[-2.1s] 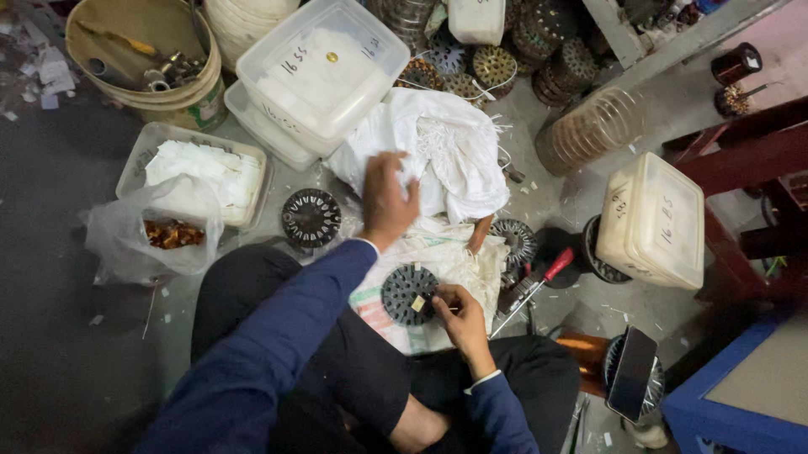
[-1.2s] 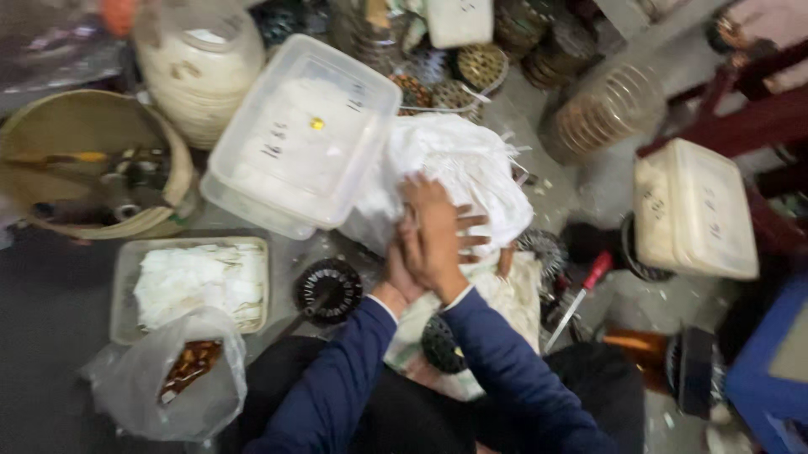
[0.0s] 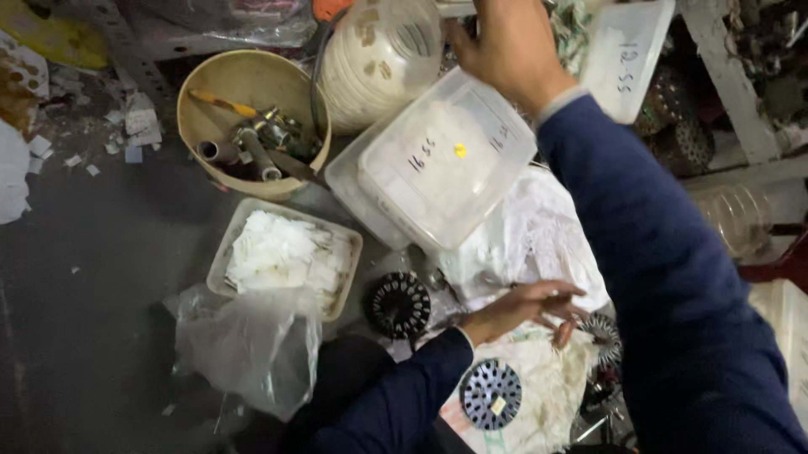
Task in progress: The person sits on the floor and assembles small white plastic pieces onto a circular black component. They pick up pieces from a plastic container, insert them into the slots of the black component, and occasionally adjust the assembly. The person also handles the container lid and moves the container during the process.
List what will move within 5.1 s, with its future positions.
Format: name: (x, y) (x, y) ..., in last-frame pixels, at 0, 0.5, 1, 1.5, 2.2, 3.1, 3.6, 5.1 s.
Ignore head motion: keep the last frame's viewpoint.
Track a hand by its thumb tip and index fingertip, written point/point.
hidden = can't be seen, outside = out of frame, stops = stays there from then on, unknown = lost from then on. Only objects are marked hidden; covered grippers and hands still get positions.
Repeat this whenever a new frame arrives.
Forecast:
left hand: (568, 299)/(582, 295) (561, 307)/(580, 297) (580, 309)/(611, 305) (580, 317)/(613, 300) (581, 328)/(610, 338) outside outside outside
right hand: (463, 49)/(478, 25) (491, 138)/(504, 127) (547, 288)/(559, 290) (544, 333)/(555, 338) (529, 314)/(539, 321) outside outside outside

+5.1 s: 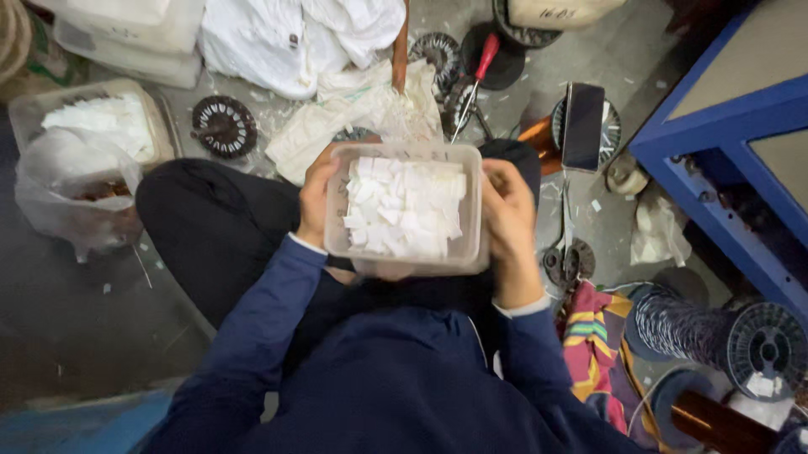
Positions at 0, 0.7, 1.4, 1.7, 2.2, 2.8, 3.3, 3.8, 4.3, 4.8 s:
round black slotted core: (356, 136) (356, 136) (356, 136) (355, 153) (357, 152) (351, 166) (350, 170) (351, 169) (352, 172) (331, 161)
small plastic container marked 13-BS: (404, 208) (335, 64) (336, 77) stops
small white plastic piece: hidden hidden hidden hidden (354, 58) (378, 149) (365, 144) (365, 142) (365, 141) (334, 153)
left hand: (331, 160)/(358, 143) (275, 35)/(277, 34) (329, 113)/(322, 101) (363, 177)/(356, 116) (367, 171)/(355, 113) (353, 152)/(348, 131) (359, 142)/(355, 136) (361, 145)/(357, 139) (353, 148)/(349, 136) (319, 151)/(316, 144)
right hand: (482, 177)/(480, 168) (384, 51)/(385, 41) (348, 71)/(346, 54) (358, 67)/(358, 60) (354, 62)/(356, 55) (381, 140)/(382, 138) (373, 145)/(373, 139) (369, 144)/(373, 142) (366, 148)/(368, 138) (340, 159)/(338, 148)

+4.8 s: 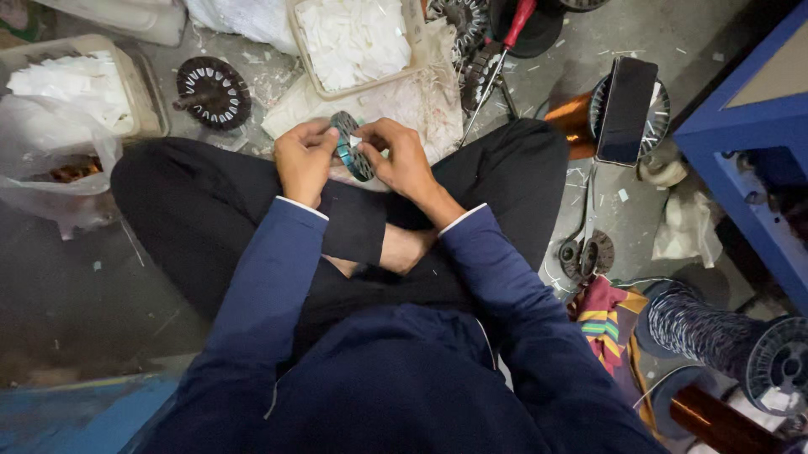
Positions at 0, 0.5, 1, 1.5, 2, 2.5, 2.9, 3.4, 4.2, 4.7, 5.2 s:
round black slotted core: (351, 146) (350, 146) (352, 141) (350, 142) (353, 136) (361, 156) (380, 153) stops
small plastic container marked 13-BS: (356, 42) (356, 42) (356, 42) (356, 42) (356, 42) (356, 42) (356, 42) (348, 33) (353, 74) (382, 98) (383, 103)
plastic lid marked 13-BS: hidden hidden hidden hidden hidden hidden hidden hidden outside (377, 86) (377, 90)
left hand: (337, 132)/(333, 123) (340, 135)/(336, 124) (340, 141)/(338, 119) (339, 144)/(334, 120) (342, 139)/(338, 115) (352, 126)/(346, 124) (307, 80)/(292, 73) (286, 32)/(275, 28) (275, 62)/(281, 8) (296, 45)/(317, 13) (313, 43)/(324, 31)
right hand: (361, 146)/(360, 133) (360, 146)/(356, 136) (364, 138)/(361, 134) (359, 142)/(358, 137) (364, 140)/(361, 132) (412, 84)/(416, 77) (402, 53)/(416, 35) (408, 37)/(403, 34) (463, 56)/(472, 31) (444, 58)/(447, 30) (444, 47)/(434, 38)

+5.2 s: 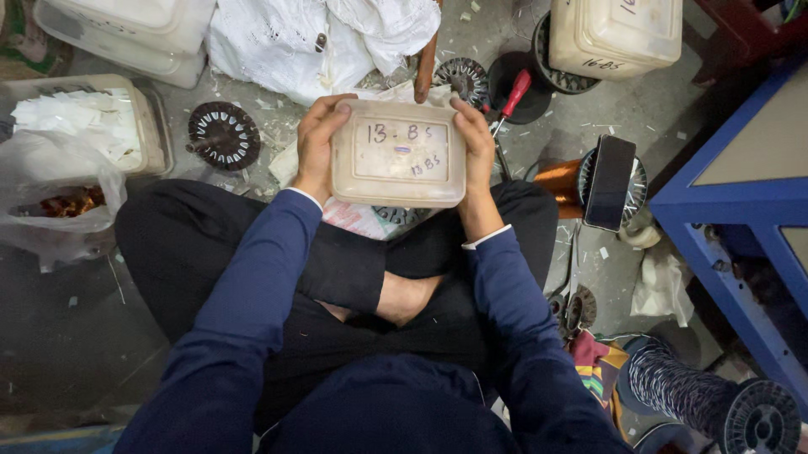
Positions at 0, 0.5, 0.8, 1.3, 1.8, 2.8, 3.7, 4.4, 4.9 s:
small plastic container marked 13-BS: (398, 159) (395, 158) (403, 164) (404, 164) (399, 143) (387, 130) outside hidden hidden
plastic lid marked 13-BS: (398, 151) (395, 152) (405, 158) (405, 159) (400, 139) (387, 125) hidden hidden hidden
lidded plastic container marked 16-SS: (133, 18) (133, 18) (133, 18) (133, 18) (133, 18) (133, 18) (133, 18) (133, 18) (176, 15)
left hand: (345, 108)/(354, 98) (335, 114)/(345, 99) (347, 117)/(359, 109) (351, 112)/(363, 110) (348, 97)/(344, 98) (344, 73)/(344, 77) (216, 31)/(239, 40) (220, 42)/(219, 44) (168, 1)/(173, 23)
right hand: (461, 118)/(451, 108) (455, 117)/(451, 103) (471, 112)/(458, 104) (461, 125)/(456, 115) (441, 123)/(453, 95) (428, 145)/(437, 103) outside (417, 156)/(418, 155) (413, 161)/(414, 164)

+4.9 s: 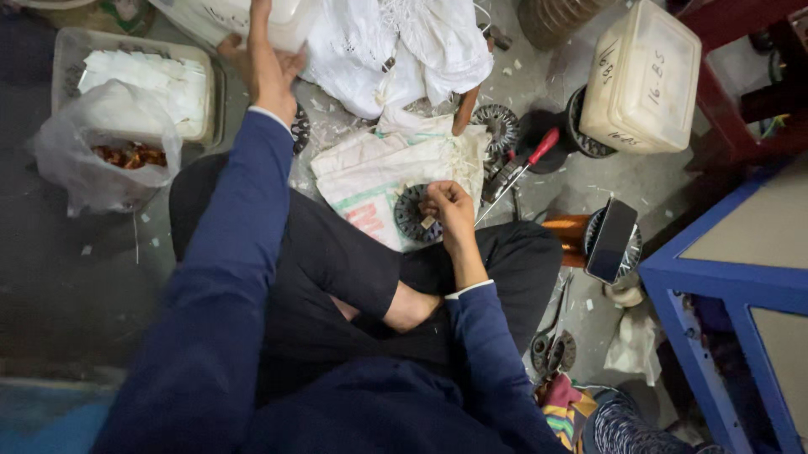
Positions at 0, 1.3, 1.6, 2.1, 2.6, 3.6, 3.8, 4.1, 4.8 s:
lidded plastic container marked 16-SS: (259, 18) outside stops
large clear container marked 14-BS: (208, 28) outside outside outside (485, 278) (442, 301) (442, 301) (442, 303) (413, 250)
large clear lid marked 14-BS: hidden outside outside outside (490, 269) (443, 296) (445, 296) (444, 298) (537, 359)
left hand: (262, 6)/(250, 23) outside/(234, 34) outside/(208, 23) (205, 10)/(136, 1) (389, 246)/(391, 169) (370, 202)/(406, 201) (369, 203)/(403, 202) (369, 205)/(405, 206) (344, 203)/(371, 160)
right hand: (433, 190)/(433, 193) (421, 190)/(421, 192) (422, 192)/(423, 193) (432, 198)/(433, 197) (495, 240)/(514, 219) (389, 231)/(392, 221) (390, 235)/(392, 225) (391, 237)/(392, 225) (660, 335)/(636, 334)

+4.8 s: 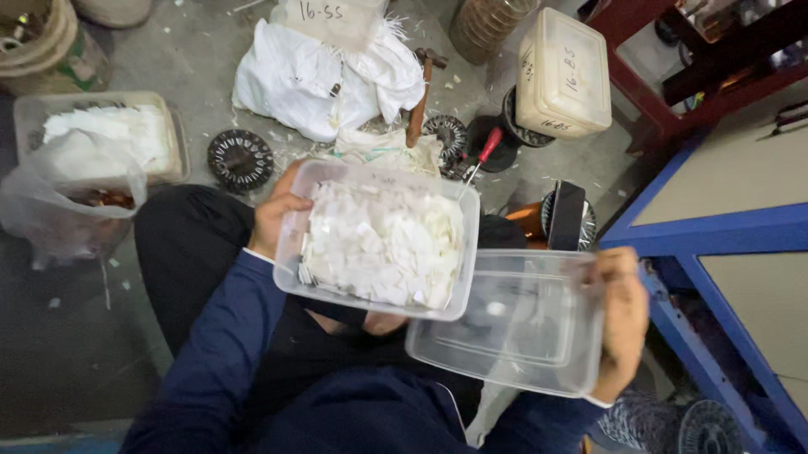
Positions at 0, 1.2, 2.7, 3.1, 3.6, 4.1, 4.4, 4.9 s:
large clear container marked 14-BS: (376, 240) (405, 62) (420, 56) stops
small white plastic piece: hidden hidden hidden hidden hidden (440, 56) (428, 72) (440, 138)
left hand: (304, 203)/(325, 163) (344, 78)/(327, 42) (378, 75)/(364, 39) (377, 73)/(366, 39) (380, 67)/(377, 49) (402, 82)/(405, 64) (415, 93)/(415, 72) (390, 148)/(388, 143)
right hand: (607, 270)/(591, 278) (485, 83)/(460, 62) (403, 99)/(412, 78) (408, 99)/(411, 78) (415, 94)/(417, 82) (437, 63)/(440, 58) (429, 77)/(429, 70) (452, 137)/(441, 124)

